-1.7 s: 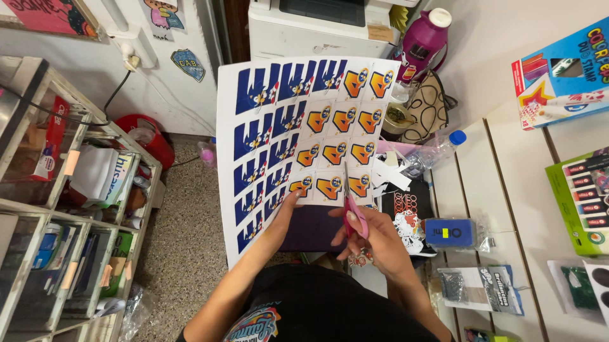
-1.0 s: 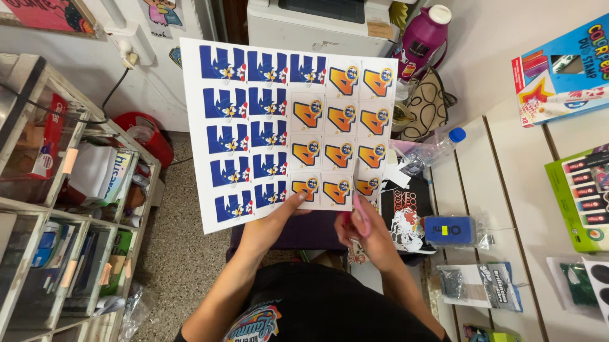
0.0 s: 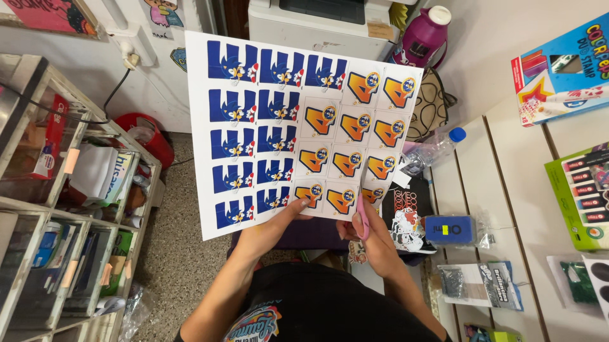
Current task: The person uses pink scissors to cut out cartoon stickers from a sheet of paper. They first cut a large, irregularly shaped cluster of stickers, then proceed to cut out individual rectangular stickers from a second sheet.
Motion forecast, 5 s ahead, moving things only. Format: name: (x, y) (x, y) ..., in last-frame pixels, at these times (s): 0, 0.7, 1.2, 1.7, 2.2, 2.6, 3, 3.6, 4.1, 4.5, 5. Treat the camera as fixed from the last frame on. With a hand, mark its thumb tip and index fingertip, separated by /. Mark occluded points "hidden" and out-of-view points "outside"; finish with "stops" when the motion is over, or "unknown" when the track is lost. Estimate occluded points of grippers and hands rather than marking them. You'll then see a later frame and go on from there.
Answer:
pink scissors: (362, 207) (364, 203) (369, 200) (370, 198) (371, 195) (367, 188) (370, 184) (369, 181) (363, 176) (357, 170) (312, 172)
sheet of blue and orange Sonic stickers: (299, 133) (302, 136) (308, 141) (310, 142) (312, 147) (305, 152) (307, 159) (305, 165) (298, 168) (291, 170) (260, 186)
left hand: (313, 199)/(310, 192) (315, 201)/(308, 193) (323, 208)/(312, 193) (321, 209)/(313, 196) (319, 215)/(311, 200) (317, 221)/(307, 200) (314, 228)/(307, 214) (314, 231)/(305, 219) (297, 233)/(298, 228) (293, 235)/(292, 218) (279, 231)/(267, 218)
right hand: (358, 212)/(337, 203) (358, 207)/(339, 199) (359, 201)/(344, 192) (364, 201)/(350, 181) (369, 207)/(358, 196) (363, 192)/(347, 185) (364, 185)/(344, 185) (363, 189)/(348, 187) (354, 183)/(340, 181) (349, 178)/(339, 161) (303, 170)/(300, 174)

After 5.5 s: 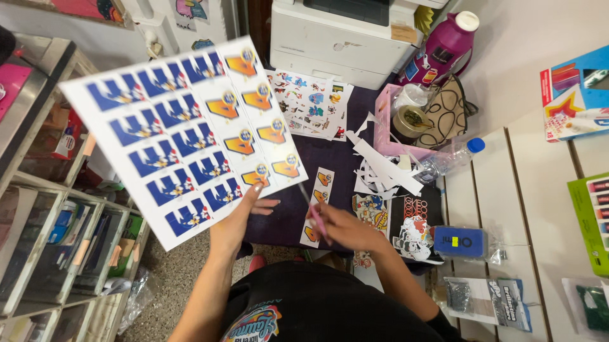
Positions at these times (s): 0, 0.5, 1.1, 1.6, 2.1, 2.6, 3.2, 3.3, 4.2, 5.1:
pink scissors: (315, 215) (335, 207) (338, 199) (340, 196) (346, 195) (347, 198) (357, 206) (357, 204) (359, 206) (362, 206)
sheet of blue and orange Sonic stickers: (195, 141) (231, 100) (258, 95) (268, 99) (289, 104) (292, 108) (283, 114) (300, 117) (303, 125) (321, 132)
left hand: (262, 181)/(267, 185) (306, 165)/(311, 180) (321, 158)/(323, 164) (327, 164)/(326, 173) (334, 172)/(333, 184) (337, 179)/(335, 189) (319, 167)/(325, 181) (329, 177)/(331, 191) (342, 195)/(338, 197) (339, 205)/(329, 226)
right hand: (314, 222)/(307, 218) (333, 221)/(316, 209) (337, 211)/(320, 199) (335, 210)/(325, 197) (342, 210)/(332, 203) (341, 209)/(332, 203) (367, 224)/(336, 221) (365, 217)/(336, 215) (356, 212)/(336, 212) (356, 216)/(341, 212)

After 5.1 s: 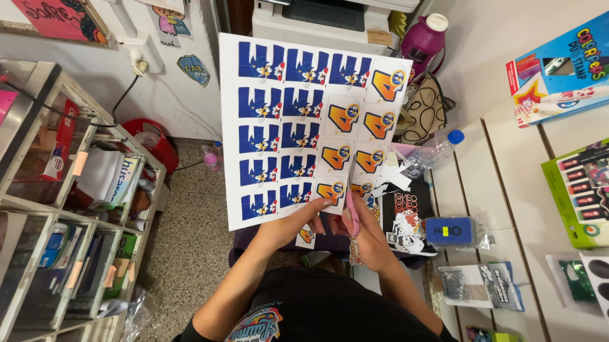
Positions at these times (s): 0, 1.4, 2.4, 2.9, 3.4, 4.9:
pink scissors: (350, 200) (357, 190) (354, 174) (344, 173) (338, 169) (334, 162)
sheet of blue and orange Sonic stickers: (306, 133) (315, 139) (306, 141) (295, 151) (286, 157) (285, 169)
left hand: (328, 202)/(321, 224) (334, 206)/(321, 234) (330, 206)/(319, 228) (323, 212)/(313, 234) (319, 217)/(311, 236) (321, 228)/(308, 251)
right hand: (345, 210)/(330, 208) (349, 193)/(335, 182) (344, 177)/(329, 175) (337, 172)/(321, 172) (330, 173)/(318, 168) (325, 163)/(318, 164)

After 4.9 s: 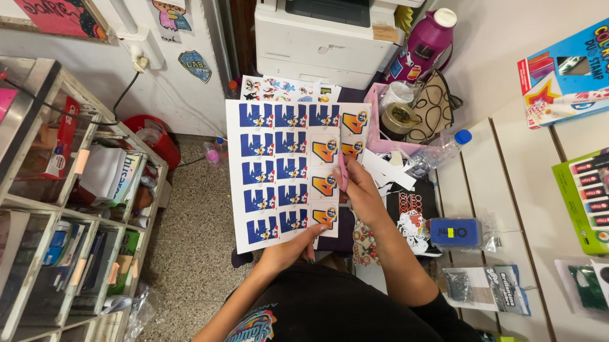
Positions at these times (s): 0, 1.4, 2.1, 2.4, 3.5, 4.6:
pink scissors: (342, 163) (330, 171) (381, 161) (382, 160) (335, 199) (346, 199)
sheet of blue and orange Sonic stickers: (290, 169) (266, 181) (304, 153) (259, 125) (293, 99) (317, 106)
strip of orange 4 stickers: (352, 143) (314, 222) stops
left hand: (326, 229)/(314, 252) (305, 223)/(299, 237) (308, 219)/(310, 215) (282, 196)/(286, 191) (311, 174)/(306, 174) (325, 184)/(318, 196)
right hand: (333, 165)/(325, 165) (323, 177)/(319, 175) (358, 163)/(366, 152) (375, 162)/(365, 156) (332, 211)/(317, 196) (341, 206)/(324, 195)

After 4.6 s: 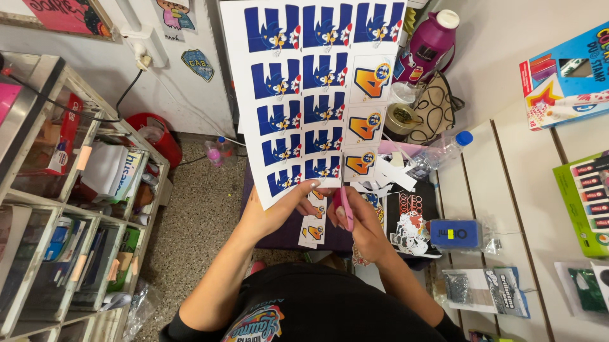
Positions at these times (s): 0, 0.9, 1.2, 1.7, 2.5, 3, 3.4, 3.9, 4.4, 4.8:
pink scissors: (344, 199) (348, 202) (347, 210) (345, 193) (350, 199) (349, 196) (349, 191) (350, 187) stops
sheet of blue and orange Sonic stickers: (317, 106) (286, 98) (277, 98) (314, 122) (327, 129) (327, 132) (328, 134) (329, 139) (328, 147) (326, 153)
left hand: (323, 184)/(317, 196) (300, 164)/(300, 174) (288, 163)/(294, 172) (314, 193)/(310, 192) (323, 200)/(318, 202) (319, 206)/(318, 210) (319, 208)/(320, 214) (322, 207)/(325, 214) (320, 213)/(324, 219) (319, 217)/(322, 224)
right hand: (339, 206)/(323, 195) (353, 219)/(330, 207) (354, 225)/(333, 225) (347, 197)/(325, 196) (345, 201)/(324, 194) (346, 199)/(331, 192) (344, 198)/(332, 194) (343, 193)/(333, 190) (344, 194)/(335, 194) (340, 183)/(336, 193)

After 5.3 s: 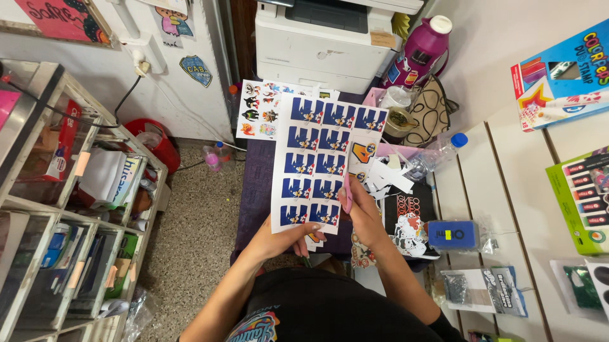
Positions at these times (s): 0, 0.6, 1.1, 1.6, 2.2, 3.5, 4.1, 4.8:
pink scissors: (347, 183) (349, 179) (350, 174) (355, 171) (349, 171) (319, 168) (347, 175) (379, 170)
sheet of blue and orange Sonic stickers: (320, 163) (317, 168) (317, 169) (320, 172) (310, 176) (260, 198) (307, 162) (323, 152)
strip of orange 4 stickers with one blue sticker: hidden hidden hidden hidden (361, 152) (294, 195) stops
left hand: (317, 225)/(319, 232) (316, 230)/(317, 235) (317, 230)/(318, 235) (320, 232)/(320, 234) (313, 236)/(313, 241) (276, 244)/(278, 247) (301, 258)/(306, 226) (311, 193)/(309, 201)
right hand: (339, 188)/(332, 194) (342, 183)/(333, 186) (345, 181)/(337, 184) (350, 175)/(339, 174) (343, 177)/(333, 176) (312, 169)/(308, 172) (329, 180)/(337, 171) (362, 176)/(367, 163)

